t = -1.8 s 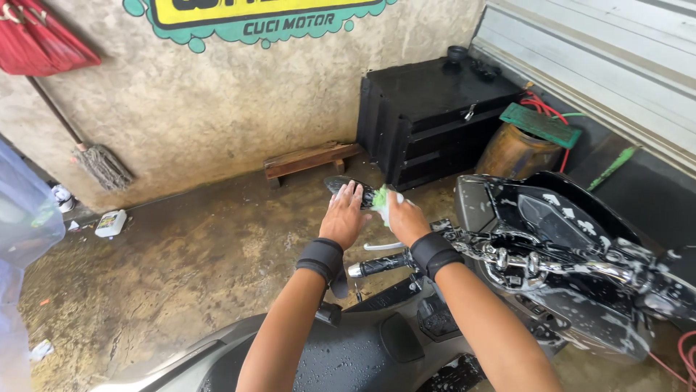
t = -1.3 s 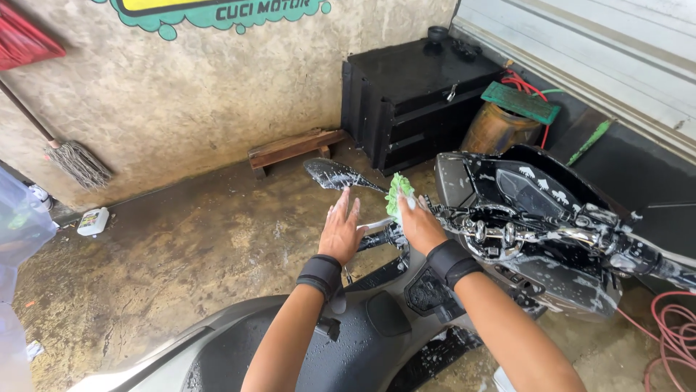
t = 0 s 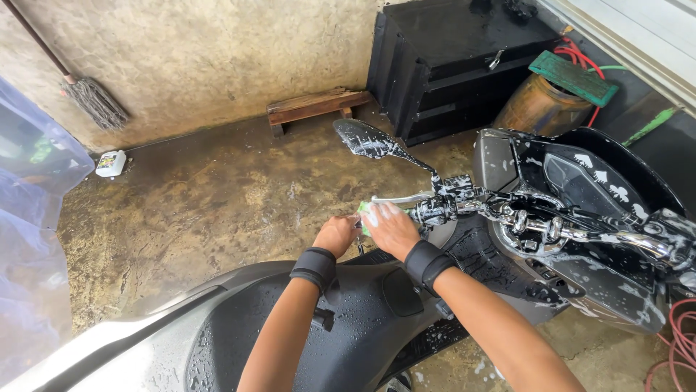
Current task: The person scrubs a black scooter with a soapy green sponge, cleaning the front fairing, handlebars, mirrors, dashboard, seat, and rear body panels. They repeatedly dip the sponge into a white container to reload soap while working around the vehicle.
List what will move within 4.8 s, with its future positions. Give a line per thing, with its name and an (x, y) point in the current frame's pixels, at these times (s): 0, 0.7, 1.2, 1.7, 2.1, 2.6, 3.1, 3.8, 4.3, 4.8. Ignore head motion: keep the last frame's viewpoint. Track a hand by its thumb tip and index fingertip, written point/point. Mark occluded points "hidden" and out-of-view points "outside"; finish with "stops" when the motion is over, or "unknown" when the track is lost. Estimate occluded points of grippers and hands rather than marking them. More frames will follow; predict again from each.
green wash cloth sponge: (369, 217) (392, 214) (443, 227) (681, 271) outside outside outside outside (641, 299) (602, 264)
left hand: (360, 231)/(356, 222) (380, 223)/(379, 218) (432, 244)/(426, 235) (651, 282)/(670, 253) outside outside outside (682, 288)/outside (579, 303)/(599, 284) (526, 274)/(541, 253)
right hand: (370, 225)/(365, 211) (396, 222)/(392, 207) (453, 246)/(446, 231) (687, 296)/(693, 261) outside outside outside outside (650, 325)/(642, 293) (582, 276)/(608, 244)

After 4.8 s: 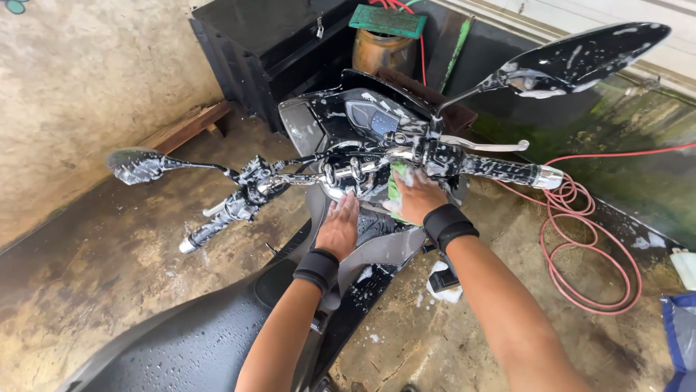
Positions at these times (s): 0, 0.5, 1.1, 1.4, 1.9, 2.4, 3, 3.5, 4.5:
green wash cloth sponge: (398, 187) (386, 187) (407, 186) (389, 191) (396, 207) (477, 243) (488, 301) (450, 297) (434, 307)
left hand: (352, 224)/(356, 199) (351, 223)/(359, 203) (353, 220)/(359, 202) (357, 219)/(360, 207) (357, 218)/(358, 200) (398, 257)/(400, 250) (427, 305)/(423, 306) (429, 312)/(429, 308) (423, 327)/(425, 326)
right hand: (387, 204)/(397, 168) (380, 201)/(382, 173) (389, 202)/(406, 173) (384, 204)/(380, 181) (400, 225)/(384, 210) (487, 261)/(468, 244) (488, 309)/(486, 291) (452, 305)/(451, 288) (432, 318)/(429, 316)

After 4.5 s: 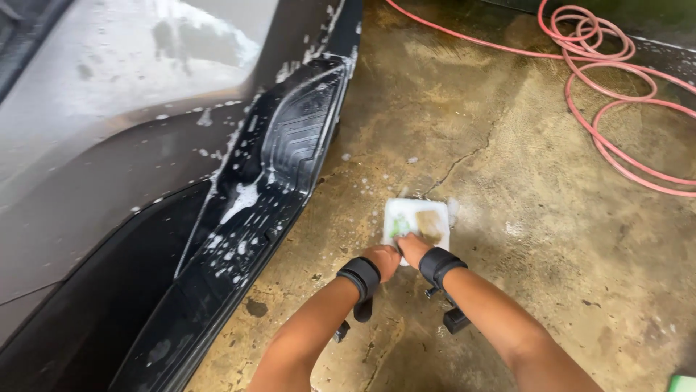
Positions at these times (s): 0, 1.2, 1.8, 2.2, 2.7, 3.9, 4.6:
green wash cloth sponge: (400, 228) (370, 237) (381, 251) (380, 260) (379, 262) stops
tan foamy sponge: (428, 223) hidden hidden (400, 253) (395, 245) stops
left hand: (388, 264)/(391, 262) (352, 302)/(352, 298) (374, 277)/(367, 235) (360, 259)/(367, 250) (365, 266)/(366, 251) (365, 267)/(367, 252) (372, 255)/(365, 251)
right hand: (401, 247)/(396, 245) (385, 244)/(385, 232) (386, 264)/(385, 240) (399, 264)/(396, 238) (401, 262)/(392, 232) (402, 260)/(393, 235) (406, 251)/(392, 236)

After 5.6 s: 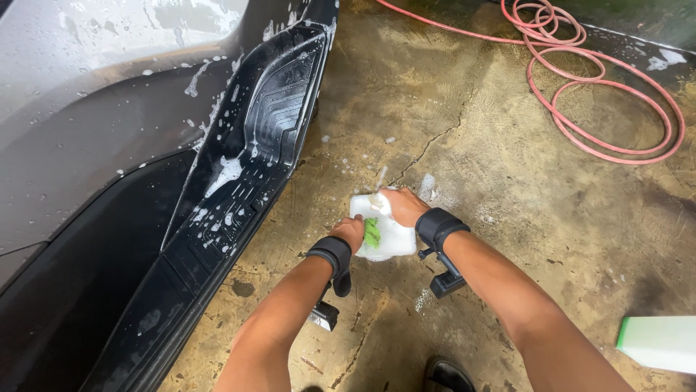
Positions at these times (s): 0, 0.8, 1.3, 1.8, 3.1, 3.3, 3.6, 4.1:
green wash cloth sponge: (371, 232) (379, 231) (382, 224) (383, 207) outside outside outside outside
tan foamy sponge: (380, 203) (395, 202) stops
left hand: (361, 219)/(352, 223) (361, 233)/(366, 219) (368, 240)/(373, 227) (368, 225)/(360, 200) outside outside outside outside
right hand: (390, 213)/(380, 191) (380, 244)/(374, 221) (386, 232)/(387, 228) (404, 206)/(386, 189) unknown

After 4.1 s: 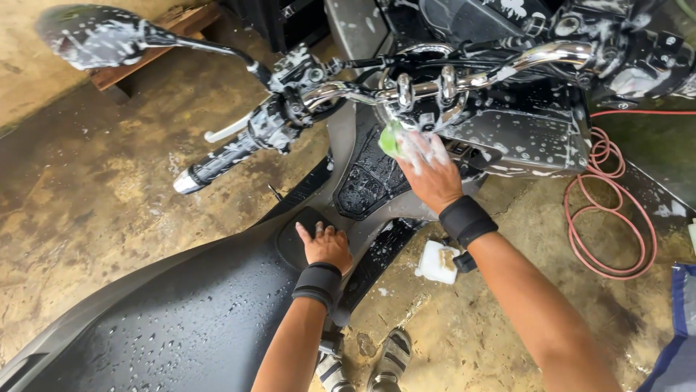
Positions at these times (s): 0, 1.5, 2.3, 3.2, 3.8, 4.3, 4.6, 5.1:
green wash cloth sponge: (398, 140) (457, 167) (435, 166) (445, 170) (454, 177) (367, 193) (375, 176) (351, 165)
left hand: (346, 252)/(340, 233) (445, 189)/(450, 152) (377, 206)/(381, 184) (382, 217)/(375, 189) (377, 229)/(374, 197) (367, 239)/(358, 216) (369, 243)/(360, 219) (368, 246)/(360, 223)
right hand: (404, 162)/(400, 148) (457, 189)/(473, 157) (444, 176)/(443, 166) (460, 173)/(463, 169) (454, 189)/(464, 181) (372, 209)/(375, 204) (380, 182)/(373, 165) (356, 178)/(357, 157)

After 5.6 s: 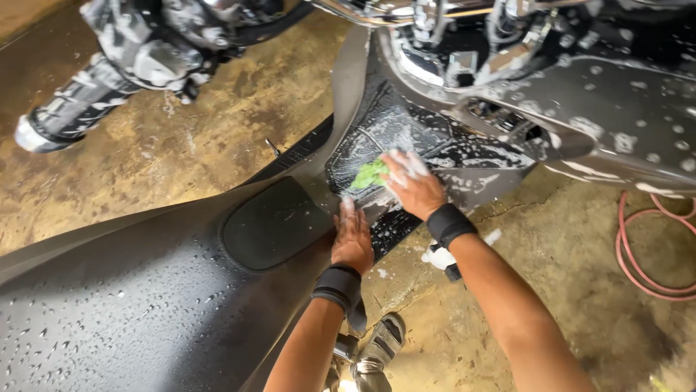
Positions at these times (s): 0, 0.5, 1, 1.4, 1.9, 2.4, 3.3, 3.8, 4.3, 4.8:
green wash cloth sponge: (372, 174) (460, 144) (387, 154) (400, 148) (443, 120) (389, 99) (465, 151) (368, 207) (360, 197) (434, 170)
left hand: (365, 237)/(358, 208) (372, 239)/(362, 203) (373, 250)/(361, 209) (383, 233)/(369, 192) (379, 206)/(375, 175) (377, 213)/(371, 187) (373, 210)/(368, 185) (363, 274)/(352, 251) (355, 275)/(347, 250) (350, 278)/(344, 255)
right hand: (391, 183)/(381, 174) (468, 164)/(467, 149) (403, 166)/(394, 156) (413, 156)/(411, 143) (453, 136)/(460, 121) (392, 105)/(406, 100) (471, 167)/(474, 159) (372, 224)/(372, 208) (360, 213)/(367, 205) (426, 173)/(442, 160)

